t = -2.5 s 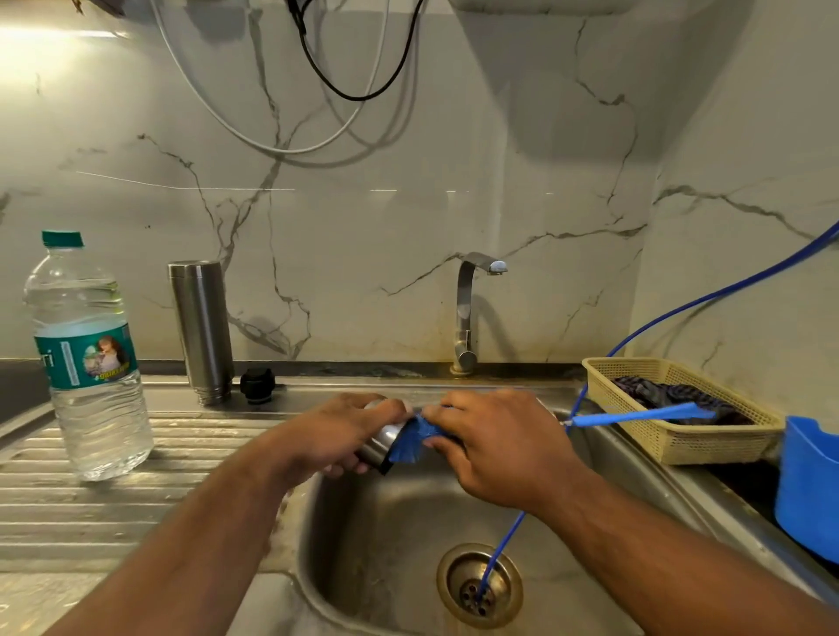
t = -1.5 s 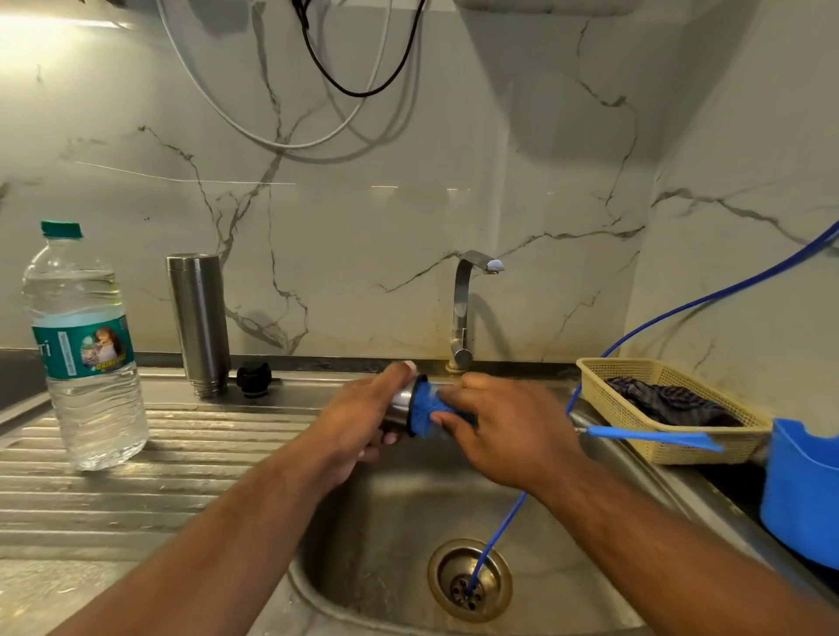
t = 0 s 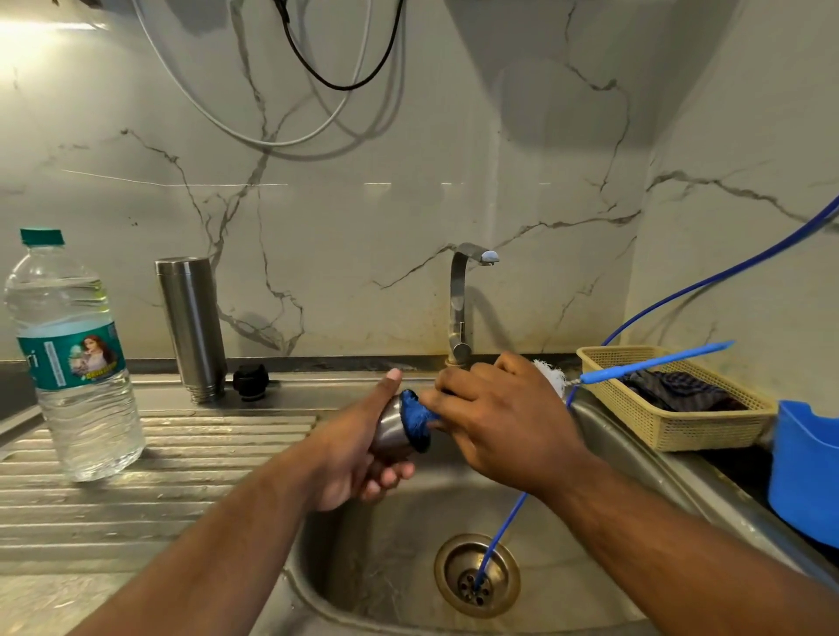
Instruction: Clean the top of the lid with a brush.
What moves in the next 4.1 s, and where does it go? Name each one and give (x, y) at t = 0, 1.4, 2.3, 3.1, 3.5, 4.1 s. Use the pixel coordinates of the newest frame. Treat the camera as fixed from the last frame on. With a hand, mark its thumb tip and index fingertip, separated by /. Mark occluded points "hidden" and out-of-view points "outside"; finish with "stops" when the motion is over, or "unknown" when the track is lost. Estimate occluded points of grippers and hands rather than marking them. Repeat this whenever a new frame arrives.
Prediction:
small steel thermos lid cup: (400, 424) (400, 403) (387, 398) (401, 413) (373, 393) (439, 414)
blue bottle brush: (560, 382) (565, 408) (555, 392) (560, 405) (611, 335) (675, 263)
left hand: (402, 373)/(428, 437) (414, 352)/(418, 376) (407, 354)/(397, 371) (408, 364)/(409, 387) (364, 351)/(383, 378) (458, 420)/(437, 396)
right hand: (438, 427)/(427, 393) (423, 411)/(422, 386) (431, 420)/(425, 383) (423, 416)/(418, 393) (470, 354)/(452, 321) (590, 346)/(555, 341)

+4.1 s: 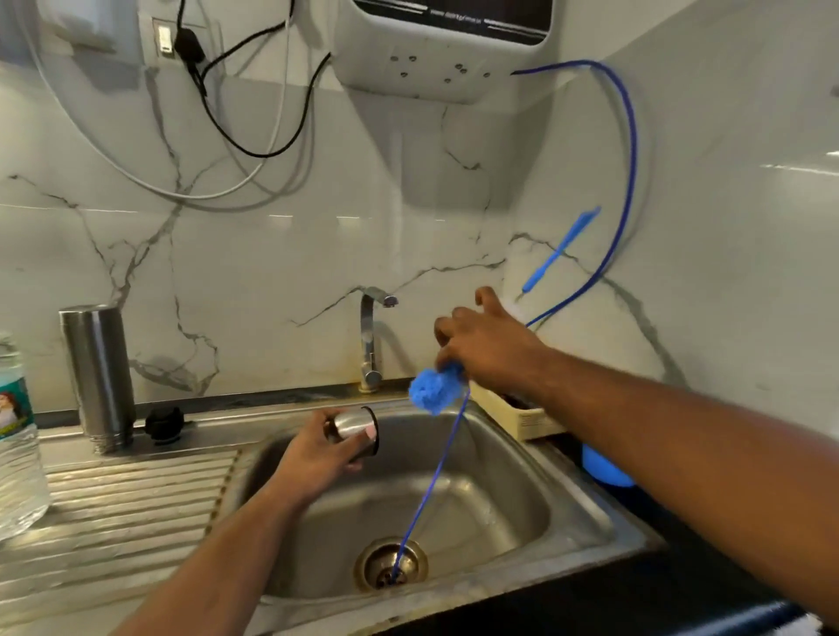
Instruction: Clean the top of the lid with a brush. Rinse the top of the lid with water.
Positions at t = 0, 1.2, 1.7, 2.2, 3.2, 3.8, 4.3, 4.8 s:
small steel thermos lid cup: (355, 430) (426, 464) (417, 451) (375, 416) (396, 421) (393, 421) (391, 419) (398, 412)
blue bottle brush: (509, 308) (667, 354) (567, 355) stops
left hand: (371, 433)/(353, 416) (446, 471)/(426, 452) (435, 457)/(414, 438) (381, 446)/(369, 397) (355, 399)/(386, 361) (372, 402)/(382, 358) (368, 414)/(366, 406) (379, 412)/(389, 401)
right hand: (463, 367)/(440, 365) (640, 407)/(588, 378) (566, 382)/(534, 346) (353, 429)/(371, 410) (375, 419)/(394, 411) (378, 422)/(397, 407) (373, 424)/(392, 404) (379, 424)/(404, 397)

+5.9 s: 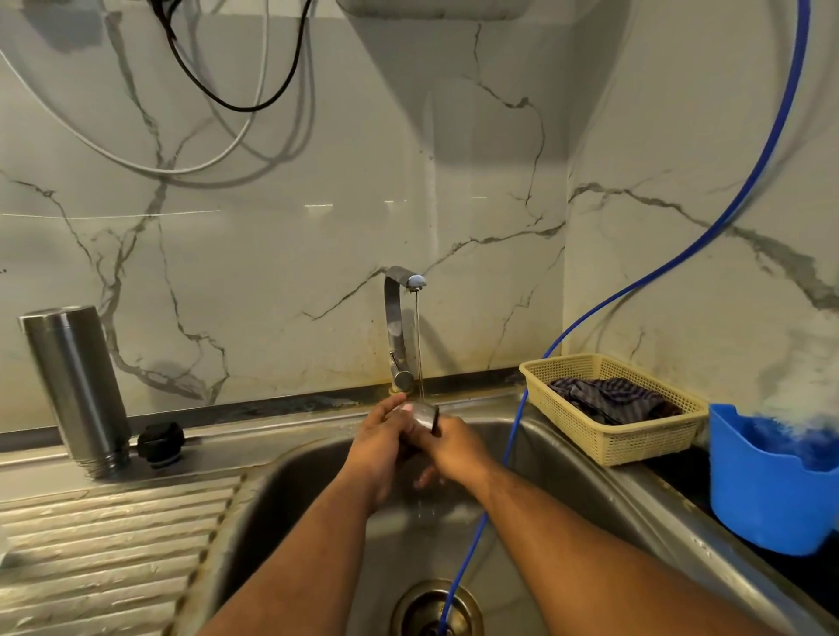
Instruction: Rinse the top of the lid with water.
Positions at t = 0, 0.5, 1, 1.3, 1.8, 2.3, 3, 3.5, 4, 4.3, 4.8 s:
small steel thermos lid cup: (422, 421) (415, 413) (413, 414) (410, 414) (421, 448) (417, 425) (419, 429) (426, 430) (427, 416) (429, 416) (416, 441)
left hand: (407, 411)/(412, 396) (418, 410)/(406, 402) (399, 403)/(406, 397) (382, 409)/(404, 420) (389, 418)/(406, 431) (387, 425)/(408, 437) (424, 414)/(417, 398) (429, 442)/(422, 386) (435, 438)/(415, 384) (435, 437)/(409, 379) (440, 475)/(404, 419)
right hand: (403, 418)/(411, 423) (423, 395)/(410, 411) (418, 404)/(410, 417) (405, 417)/(409, 410) (421, 465)/(425, 448) (419, 455)/(423, 440) (441, 408)/(423, 438) (422, 402)/(422, 422) (437, 392)/(423, 411) (426, 401)/(420, 410) (419, 419)/(420, 415)

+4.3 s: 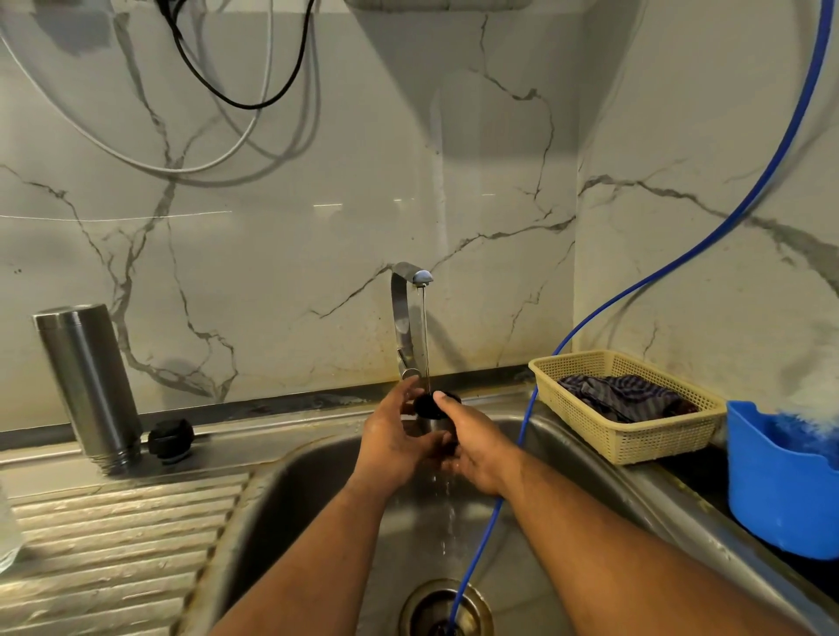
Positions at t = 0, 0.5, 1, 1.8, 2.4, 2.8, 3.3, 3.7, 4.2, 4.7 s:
small steel thermos lid cup: (437, 413) (424, 438) (431, 429) (428, 408) (414, 429) (376, 457) (401, 483) (397, 478) (381, 456) (337, 491)
left hand: (443, 435)/(416, 376) (449, 473)/(412, 416) (446, 462)/(423, 416) (424, 442)/(430, 412) (401, 459)/(396, 425) (391, 474)/(372, 441) (425, 491)/(396, 431) (417, 487)/(389, 424) (405, 475)/(372, 419) (355, 479)/(336, 442)
right hand: (434, 398)/(428, 407) (427, 417)/(428, 412) (436, 412)/(436, 408) (419, 438)/(416, 380) (386, 448)/(411, 410) (347, 439)/(381, 463) (463, 379)/(431, 340) (452, 364)/(397, 345) (461, 417)/(440, 385) (398, 405)/(387, 404)

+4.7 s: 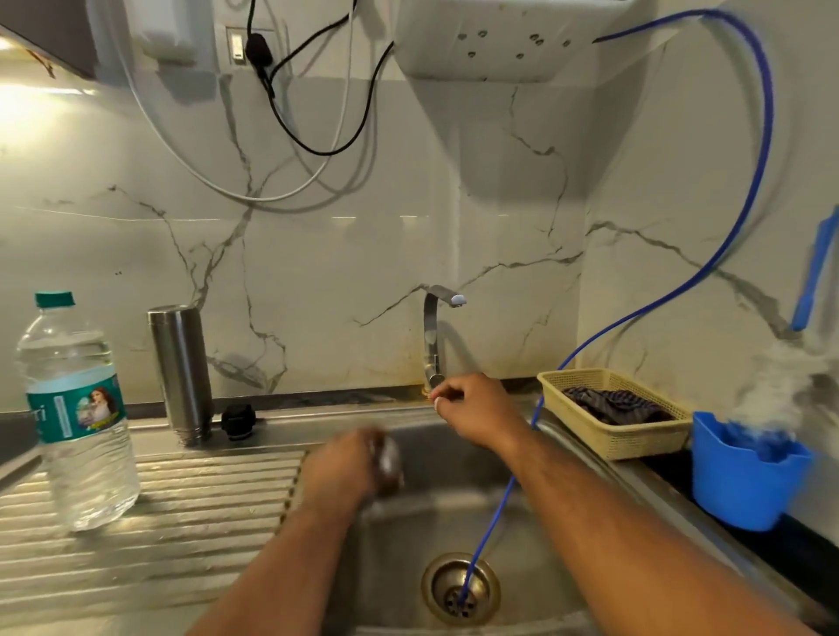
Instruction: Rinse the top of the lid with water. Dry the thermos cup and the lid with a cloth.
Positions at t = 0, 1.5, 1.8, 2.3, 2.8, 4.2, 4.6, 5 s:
small steel thermos lid cup: (387, 463) (272, 412) (269, 420) (276, 423) stops
purple checkered cloth: (613, 405) (613, 405) (613, 405) (613, 405) (611, 412) (514, 341) (487, 404) (452, 442)
left hand: (401, 455)/(385, 426) (265, 465)/(257, 436) (260, 460)/(251, 435) (282, 449)/(271, 399) (452, 462)/(441, 400) (496, 401)/(463, 374) (460, 408)/(438, 352) (401, 351)/(419, 357)
right hand: (437, 399)/(427, 398) (264, 421)/(276, 389) (260, 429)/(270, 401) (330, 404)/(330, 391) (581, 412)/(569, 394) (489, 284)/(554, 265) (458, 369)/(443, 342) (418, 351)/(451, 350)

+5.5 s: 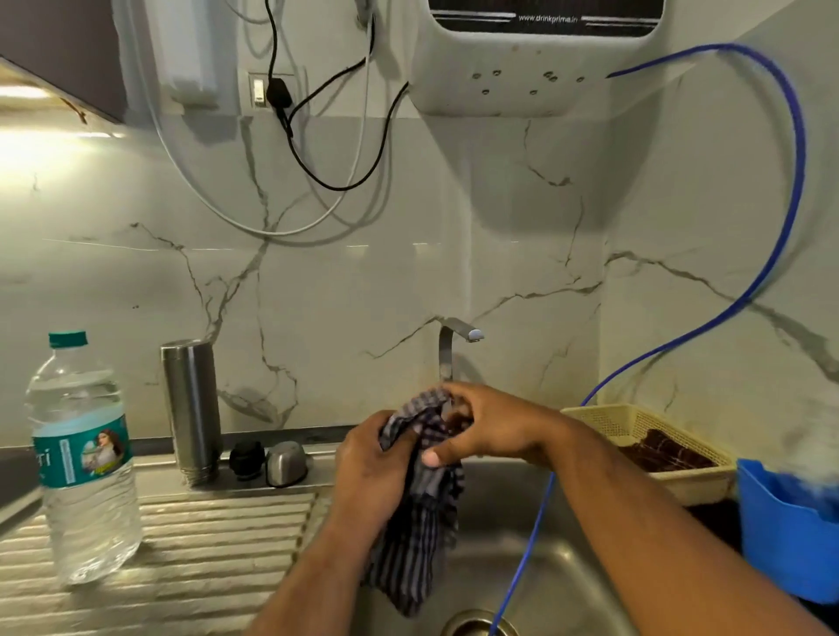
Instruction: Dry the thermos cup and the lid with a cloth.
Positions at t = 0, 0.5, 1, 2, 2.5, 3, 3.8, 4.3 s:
purple checkered cloth: (419, 492) (449, 494) (438, 485) (447, 497) (446, 492) (418, 464) (422, 473) (429, 457)
steel thermos body: (191, 410) (191, 410) (191, 410) (191, 410) (191, 410) (191, 410) (193, 404) (247, 355)
left hand: (415, 420)/(415, 419) (399, 420)/(427, 457) (469, 462)/(453, 440) (407, 500)/(405, 430) (424, 474)/(413, 492) (390, 411)/(412, 443) (232, 401)/(153, 401) (279, 346)/(237, 338)
right hand: (423, 460)/(422, 416) (451, 422)/(468, 441) (440, 430)/(429, 434) (472, 512)/(442, 432) (465, 448)/(476, 433) (390, 477)/(413, 427) (403, 443)/(419, 421) (420, 417)/(429, 400)

